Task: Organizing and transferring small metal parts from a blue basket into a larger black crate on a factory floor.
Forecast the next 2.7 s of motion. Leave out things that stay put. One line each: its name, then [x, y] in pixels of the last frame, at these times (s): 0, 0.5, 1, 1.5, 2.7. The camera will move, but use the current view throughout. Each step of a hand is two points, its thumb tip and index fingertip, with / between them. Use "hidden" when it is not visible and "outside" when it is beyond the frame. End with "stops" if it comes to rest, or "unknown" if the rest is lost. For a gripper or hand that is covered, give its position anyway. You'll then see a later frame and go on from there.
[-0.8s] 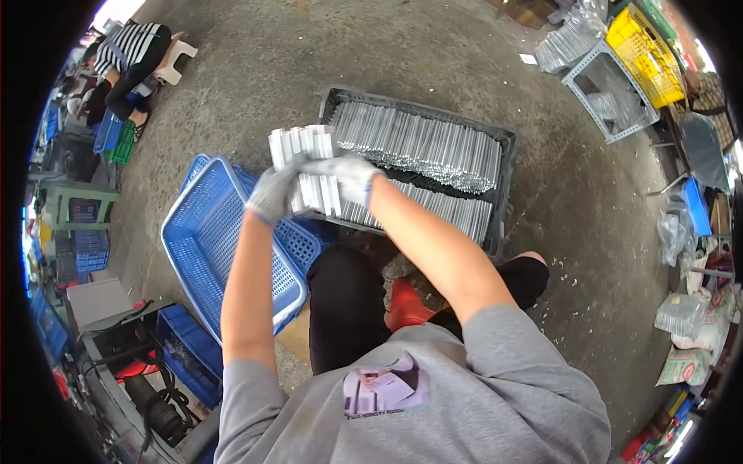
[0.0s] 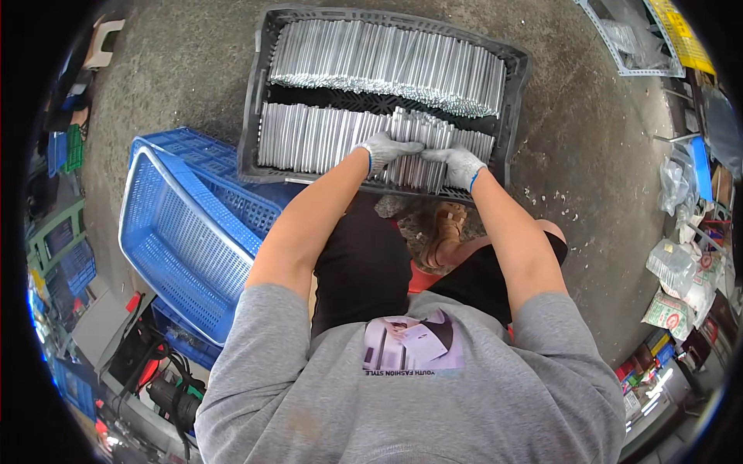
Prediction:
left hand: [420, 147]/[400, 151] [402, 161]/[380, 150] [368, 160]/[355, 160] [366, 164]/[354, 167] [371, 164]/[359, 164]
right hand: [423, 154]/[425, 151] [435, 160]/[449, 153] [444, 136]/[454, 118] [400, 126]/[409, 111] [394, 113]/[405, 117]

